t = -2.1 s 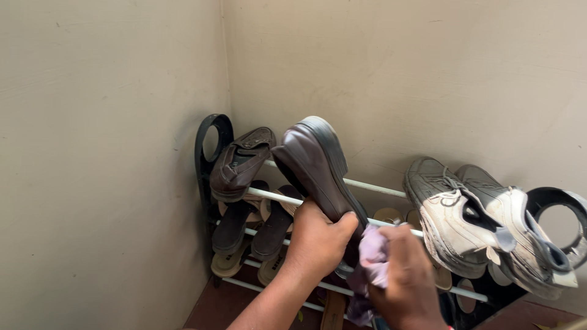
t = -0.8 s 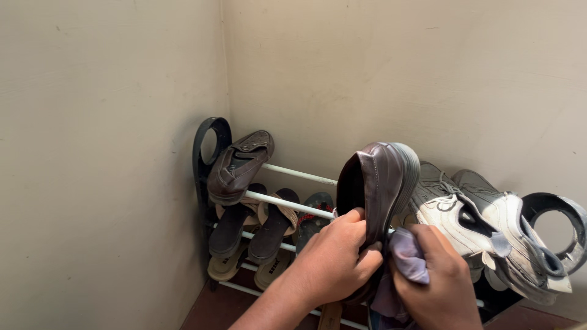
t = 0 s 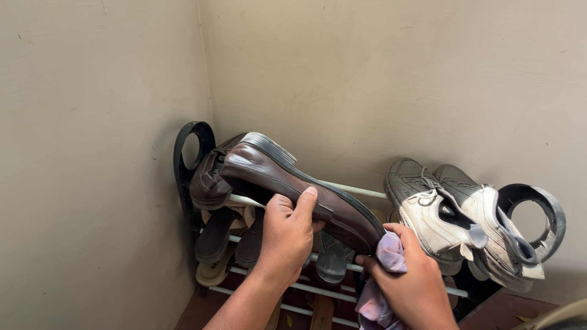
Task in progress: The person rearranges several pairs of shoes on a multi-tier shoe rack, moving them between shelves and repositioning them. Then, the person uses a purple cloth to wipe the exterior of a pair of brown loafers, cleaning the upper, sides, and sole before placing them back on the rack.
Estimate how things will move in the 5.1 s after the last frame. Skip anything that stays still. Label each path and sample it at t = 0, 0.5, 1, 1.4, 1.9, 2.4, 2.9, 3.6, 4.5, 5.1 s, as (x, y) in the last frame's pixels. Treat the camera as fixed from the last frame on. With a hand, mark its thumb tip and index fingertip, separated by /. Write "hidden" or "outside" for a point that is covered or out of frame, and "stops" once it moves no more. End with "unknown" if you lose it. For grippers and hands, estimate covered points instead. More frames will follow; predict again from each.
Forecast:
brown leather loafer: (303, 188) (332, 207) (341, 205) (337, 203) (314, 191) (320, 208) (327, 213) (343, 219) (317, 198) (307, 188)
purple cloth: (385, 273) (413, 255) (370, 268) (397, 243) (328, 279) (348, 278) (413, 245) (411, 251) (403, 265) (396, 280)
left hand: (311, 187)/(321, 199) (345, 223)/(330, 203) (345, 210)/(334, 189) (341, 209)/(334, 194) (314, 198)/(316, 185) (333, 196)/(333, 188) (365, 221)/(332, 198) (375, 295)/(356, 236) (349, 253)/(333, 213) (347, 246)/(335, 211)
right hand: (362, 257)/(387, 229) (405, 215)/(427, 192) (370, 255)/(393, 228) (395, 225)/(428, 211) (327, 275)/(335, 256) (346, 267)/(355, 242) (413, 221)/(436, 209) (394, 233)/(409, 213) (393, 240)/(407, 216) (381, 255)/(388, 235)

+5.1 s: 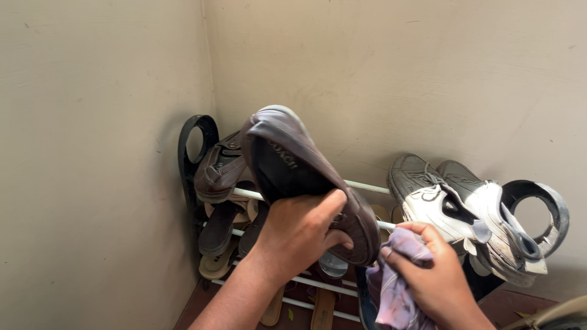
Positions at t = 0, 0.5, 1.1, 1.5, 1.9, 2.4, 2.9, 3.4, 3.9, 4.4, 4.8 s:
brown leather loafer: (312, 182) (324, 198) (320, 201) (346, 204) (350, 208) (349, 200) (381, 181) (359, 189) (355, 203) (356, 182) (366, 221)
purple cloth: (399, 275) (404, 267) (400, 272) (385, 269) (390, 249) (354, 268) (382, 261) (390, 249) (375, 250) (353, 235) (409, 207)
left hand: (352, 240)/(340, 205) (360, 242)/(346, 215) (324, 186)/(315, 188) (326, 191)/(333, 188) (329, 191)/(346, 183) (331, 194)/(339, 180) (366, 271)/(355, 237) (364, 224)/(374, 227) (343, 210)/(344, 207) (339, 209)/(346, 209) (347, 209)/(349, 213)
right hand: (384, 250)/(392, 230) (391, 239)/(402, 219) (396, 254)/(420, 225) (382, 243)/(408, 224) (383, 226)/(412, 214) (333, 257)/(366, 223) (380, 221)/(395, 214) (373, 223)/(406, 207) (374, 238)/(397, 219) (336, 268)/(336, 232) (405, 228)/(413, 187)

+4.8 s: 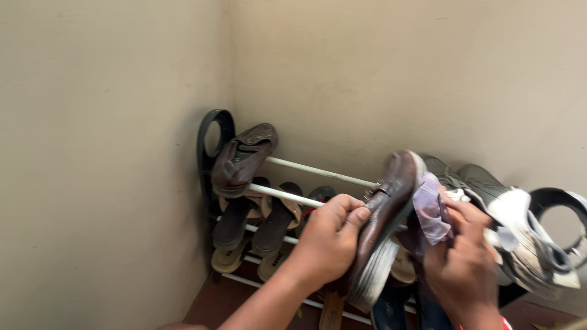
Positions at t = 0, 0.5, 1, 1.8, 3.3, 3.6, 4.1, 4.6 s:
brown leather loafer: (383, 225) (330, 188) (319, 186) (345, 200) (328, 177) (362, 192) (339, 172) (319, 181)
purple cloth: (429, 213) (363, 233) (321, 282) (373, 276) (423, 224) (416, 222) (365, 262) (356, 244)
left hand: (364, 211)/(366, 216) (336, 191)/(337, 198) (307, 165)/(317, 174) (322, 175)/(336, 184) (368, 227)/(321, 155) (357, 226)/(348, 169) (355, 206)/(306, 159) (346, 184)/(312, 186)
right hand: (425, 234)/(434, 192) (378, 255)/(359, 224) (346, 291)/(330, 268) (384, 235)/(384, 219) (429, 222)/(451, 207) (412, 245)/(420, 211) (382, 256)/(384, 215) (357, 275)/(327, 233)

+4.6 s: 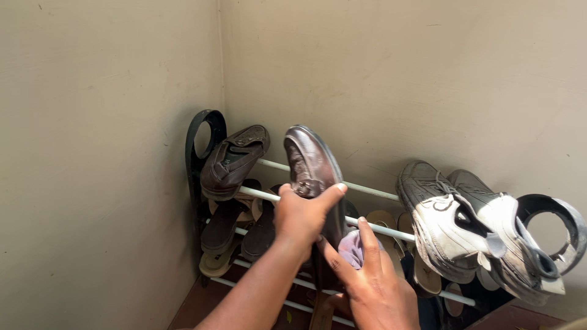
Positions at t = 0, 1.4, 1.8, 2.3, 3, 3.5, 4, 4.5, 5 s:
brown leather loafer: (315, 188) (358, 188) (368, 188) (368, 188) (368, 188) (368, 188) hidden hidden hidden
brown leather loafer: (234, 162) (234, 162) (238, 155) (243, 161) (325, 147) (311, 150) (355, 154) (359, 158) (327, 159)
purple cloth: (351, 250) (381, 268) (395, 259) (419, 229) (318, 184) (312, 193) (367, 237) (378, 218) (382, 210)
left hand: (342, 189)/(307, 190) (272, 172)/(257, 153) (244, 193)/(234, 165) (248, 200)/(239, 172) (310, 210)/(311, 175) (304, 210)/(295, 187) (348, 213)/(340, 179) (334, 189)/(335, 200) (341, 197)/(336, 187)
right hand: (352, 282)/(322, 238) (382, 221)/(392, 212) (399, 216)/(420, 192) (420, 214)/(450, 203) (331, 222)/(321, 187) (338, 224)/(321, 194) (388, 182)/(375, 158) (344, 223)/(365, 171) (341, 247)/(370, 174)

